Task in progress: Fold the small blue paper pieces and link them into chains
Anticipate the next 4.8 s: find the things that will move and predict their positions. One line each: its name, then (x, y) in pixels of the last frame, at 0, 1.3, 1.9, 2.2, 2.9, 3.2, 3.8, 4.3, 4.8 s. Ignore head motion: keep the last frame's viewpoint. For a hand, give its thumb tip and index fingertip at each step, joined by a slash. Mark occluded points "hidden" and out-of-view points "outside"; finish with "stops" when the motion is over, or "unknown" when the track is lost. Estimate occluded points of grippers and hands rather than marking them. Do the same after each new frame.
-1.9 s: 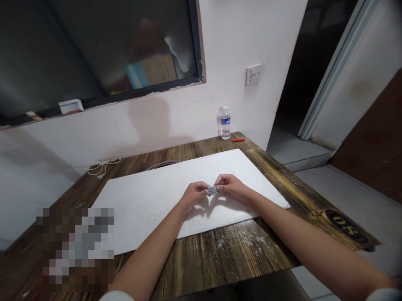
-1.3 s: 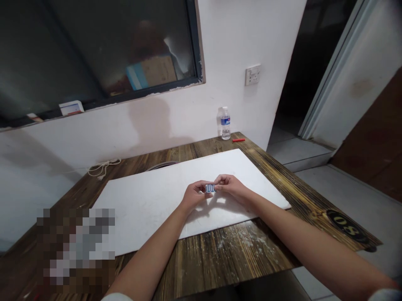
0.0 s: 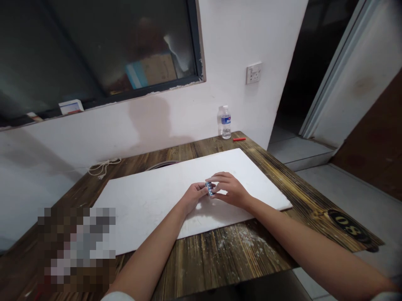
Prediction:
right hand: (211, 196)/(214, 194) (210, 194)/(210, 193) (211, 193)/(210, 189) (210, 193)/(208, 182) (211, 192)/(209, 188) (211, 192)/(207, 185) (211, 188)/(208, 182) (211, 188)/(211, 183) (213, 184)/(218, 186)

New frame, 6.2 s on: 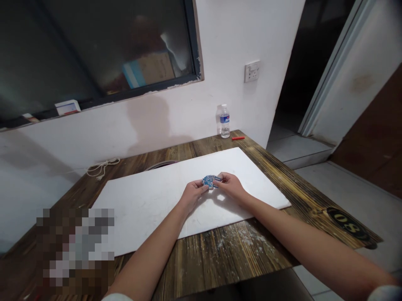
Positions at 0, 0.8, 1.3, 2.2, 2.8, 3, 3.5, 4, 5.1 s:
small blue paper piece: hidden hidden hidden (213, 180) (227, 184) (227, 184) (227, 184) hidden hidden
small blue paper piece: hidden hidden hidden hidden hidden (212, 182) (222, 176) (226, 183) (227, 182)

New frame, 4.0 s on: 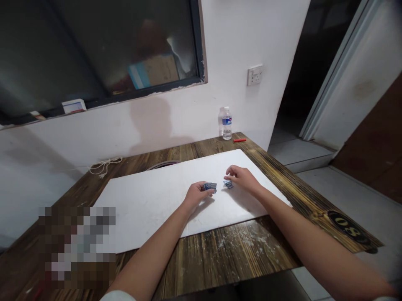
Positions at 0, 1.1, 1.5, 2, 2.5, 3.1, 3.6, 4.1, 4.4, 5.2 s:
small blue paper piece: hidden hidden hidden hidden hidden hidden (223, 177) (229, 183) (229, 183) hidden
right hand: (225, 179)/(226, 177) (231, 178)/(232, 176) (230, 184)/(230, 183) (229, 178)/(229, 181) (234, 187)/(231, 190) (214, 189)/(217, 188) (224, 175)/(224, 176) (228, 174)/(228, 173) (215, 186)/(217, 184) (218, 182)/(217, 185)

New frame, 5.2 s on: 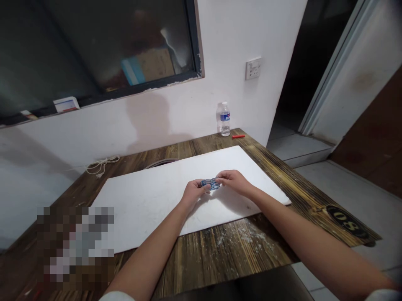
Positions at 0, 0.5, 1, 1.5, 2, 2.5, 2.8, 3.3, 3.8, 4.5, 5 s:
small blue paper piece: (215, 183) (222, 175) (226, 179) (234, 172) (239, 173) stops
small blue paper piece: hidden hidden hidden hidden (213, 189) (221, 183) (221, 184) (221, 185) hidden hidden hidden
small blue paper piece: hidden hidden hidden hidden hidden hidden hidden (217, 177) (221, 185) (221, 185) hidden
right hand: (216, 180)/(215, 183) (221, 173)/(224, 176) (226, 178)/(228, 174) (233, 173)/(230, 175) (213, 187)/(214, 187) (222, 182)/(224, 180) (213, 185)/(215, 184) (221, 174)/(221, 177) (216, 180)/(217, 180) (215, 178)/(218, 181) (222, 177)/(223, 178)

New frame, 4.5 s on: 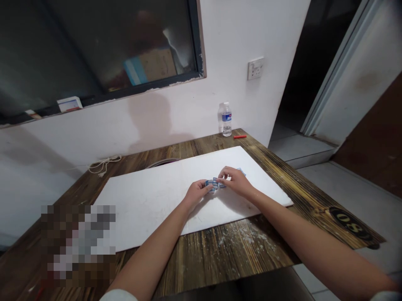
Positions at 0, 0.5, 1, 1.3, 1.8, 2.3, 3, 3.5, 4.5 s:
right hand: (216, 178)/(220, 181) (224, 177)/(224, 178) (213, 185)/(216, 187) (215, 180)/(218, 184) (220, 175)/(221, 179) (226, 177)/(224, 180) (219, 188)/(215, 188) (225, 178)/(223, 181) (222, 177)/(221, 181)

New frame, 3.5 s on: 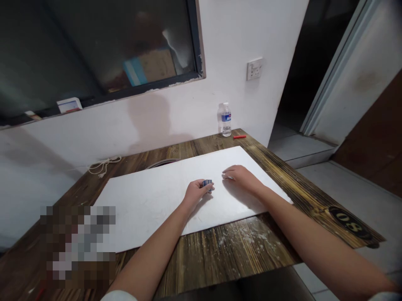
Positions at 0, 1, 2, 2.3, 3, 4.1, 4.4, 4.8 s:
small blue paper piece: hidden (218, 182) (220, 192) hidden hidden hidden hidden hidden
small blue paper piece: hidden hidden (215, 182) (219, 191) stops
right hand: (225, 178)/(223, 181) (222, 177)/(221, 181) (217, 177)/(220, 180) (219, 185)/(223, 188) (214, 182)/(217, 185) (214, 182)/(217, 185) (217, 179)/(218, 182) (220, 177)/(222, 181)

